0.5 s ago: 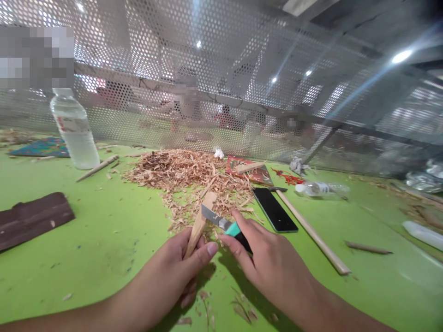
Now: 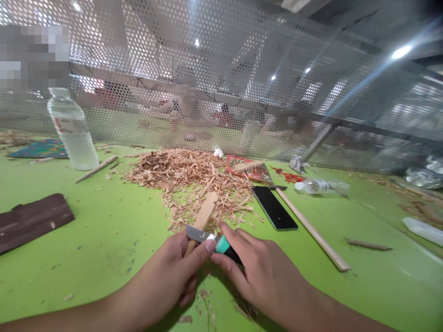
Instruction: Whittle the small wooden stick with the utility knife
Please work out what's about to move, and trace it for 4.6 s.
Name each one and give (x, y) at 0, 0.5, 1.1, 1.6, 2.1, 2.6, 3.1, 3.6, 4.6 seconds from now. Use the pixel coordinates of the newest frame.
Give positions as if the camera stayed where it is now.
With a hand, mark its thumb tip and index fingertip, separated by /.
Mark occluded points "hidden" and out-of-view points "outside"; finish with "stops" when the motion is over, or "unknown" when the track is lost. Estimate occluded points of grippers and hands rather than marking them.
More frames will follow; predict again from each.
small whittled wooden stick: (197, 230) (197, 235) (196, 229) (197, 228) (194, 236) (197, 237) (194, 227) (190, 242) (193, 244)
black and teal utility knife: (226, 248) (229, 242) (227, 250) (227, 250) (227, 243) (243, 228) (238, 237) (235, 238) (230, 253)
left hand: (220, 239)/(204, 260) (222, 236)/(206, 261) (226, 244)/(205, 261) (225, 241)/(203, 262) (221, 236)/(206, 262) (200, 231)/(203, 261) (202, 227)/(200, 260) (209, 247)/(207, 259) (223, 252)/(208, 269)
right hand: (213, 252)/(214, 226) (219, 249)/(219, 218) (213, 257)/(213, 233) (217, 256)/(216, 224) (218, 251)/(221, 218) (224, 228)/(217, 224) (224, 237)/(213, 228) (219, 245)/(225, 247) (217, 262)/(212, 241)

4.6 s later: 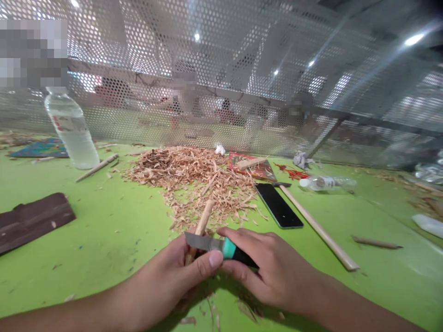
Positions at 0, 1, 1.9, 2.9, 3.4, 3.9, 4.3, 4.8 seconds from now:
small whittled wooden stick: (195, 243) (200, 240) (197, 239) (208, 251) (208, 254) (208, 253) (197, 250) (195, 248)
black and teal utility knife: (233, 252) (233, 253) (228, 249) (238, 237) (239, 237) (240, 237) (238, 240) (232, 253)
left hand: (227, 251)/(211, 269) (226, 247)/(228, 265) (219, 242)/(203, 276) (246, 281)/(242, 244) (242, 280)/(239, 255) (241, 270)/(238, 248) (233, 250)/(225, 251) (223, 245)/(217, 264)
right hand: (220, 262)/(214, 240) (216, 265)/(214, 250) (221, 259)/(217, 226) (217, 248)/(218, 247) (217, 248)/(219, 250) (222, 249)/(222, 251) (224, 245)/(230, 257) (224, 243)/(246, 280)

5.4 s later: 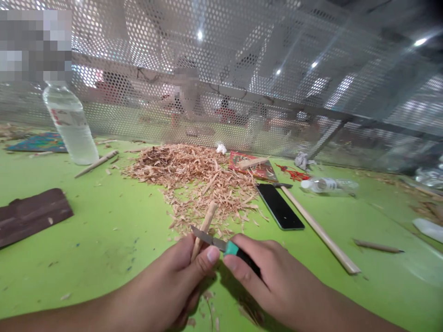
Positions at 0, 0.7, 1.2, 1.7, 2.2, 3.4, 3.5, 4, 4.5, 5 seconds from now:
small whittled wooden stick: (197, 246) (200, 248) (199, 248) (191, 236) (194, 248) (200, 240) (199, 239) (196, 243) stops
black and teal utility knife: (236, 252) (244, 269) (244, 239) (253, 259) (240, 249) (238, 255) (236, 253) (233, 249) (240, 244) (241, 249)
left hand: (223, 244)/(204, 272) (229, 252)/(228, 287) (228, 250)/(215, 260) (211, 223)/(199, 253) (235, 258)/(216, 261) (219, 245)/(217, 265) (218, 242)/(215, 264) (216, 239)/(212, 263) (229, 244)/(217, 254) (225, 245)/(212, 264)
right hand: (223, 254)/(238, 271) (225, 238)/(231, 288) (233, 234)/(243, 258) (233, 231)/(236, 283) (219, 261)/(247, 269) (219, 258)/(237, 271) (219, 257)/(230, 263) (217, 259)/(229, 252) (222, 247)/(242, 267) (223, 250)/(244, 271)

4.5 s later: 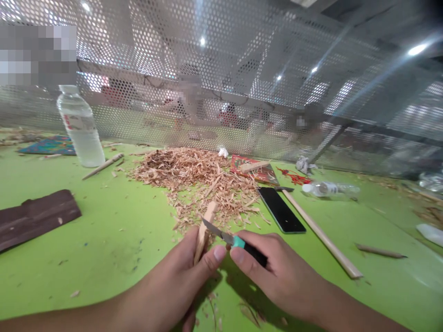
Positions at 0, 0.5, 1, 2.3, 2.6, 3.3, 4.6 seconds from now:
black and teal utility knife: (242, 246) (243, 251) (243, 254) (244, 253) (246, 253) (249, 271) (255, 222)
left hand: (232, 245)/(220, 255) (228, 246)/(215, 266) (225, 247)/(216, 267) (225, 245)/(215, 269) (223, 244)/(217, 262) unknown
right hand: (225, 248)/(245, 269) (226, 252)/(246, 273) (224, 260)/(248, 273) (224, 259)/(251, 274) (225, 261)/(255, 277) (228, 238)/(230, 292) (244, 207)/(236, 215)

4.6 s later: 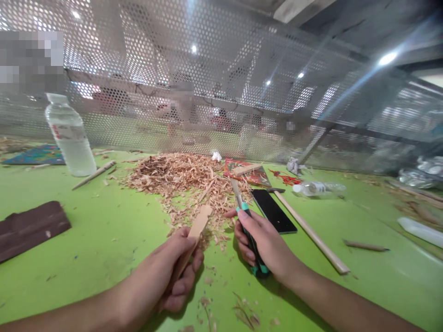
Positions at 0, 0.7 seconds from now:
small whittled wooden stick: (188, 248) (198, 267)
black and teal utility knife: (246, 225) (230, 218)
left hand: (193, 234)/(196, 266) (211, 245)/(210, 268)
right hand: (235, 211)/(229, 219) (214, 219)/(219, 227)

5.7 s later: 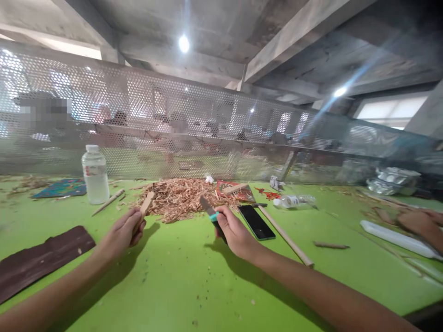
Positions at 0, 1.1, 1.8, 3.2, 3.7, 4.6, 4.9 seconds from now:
small whittled wooden stick: hidden (150, 222) (185, 237) (187, 256) (193, 251) stops
black and teal utility knife: (216, 220) (202, 213) (223, 243) (226, 245) (227, 241) (226, 248) (225, 258)
right hand: (206, 230)/(206, 221) (196, 215)/(194, 213) (221, 233)/(211, 232) (222, 242)/(213, 246) (220, 240)/(213, 244) (220, 255)/(216, 258) (218, 265)/(220, 269)

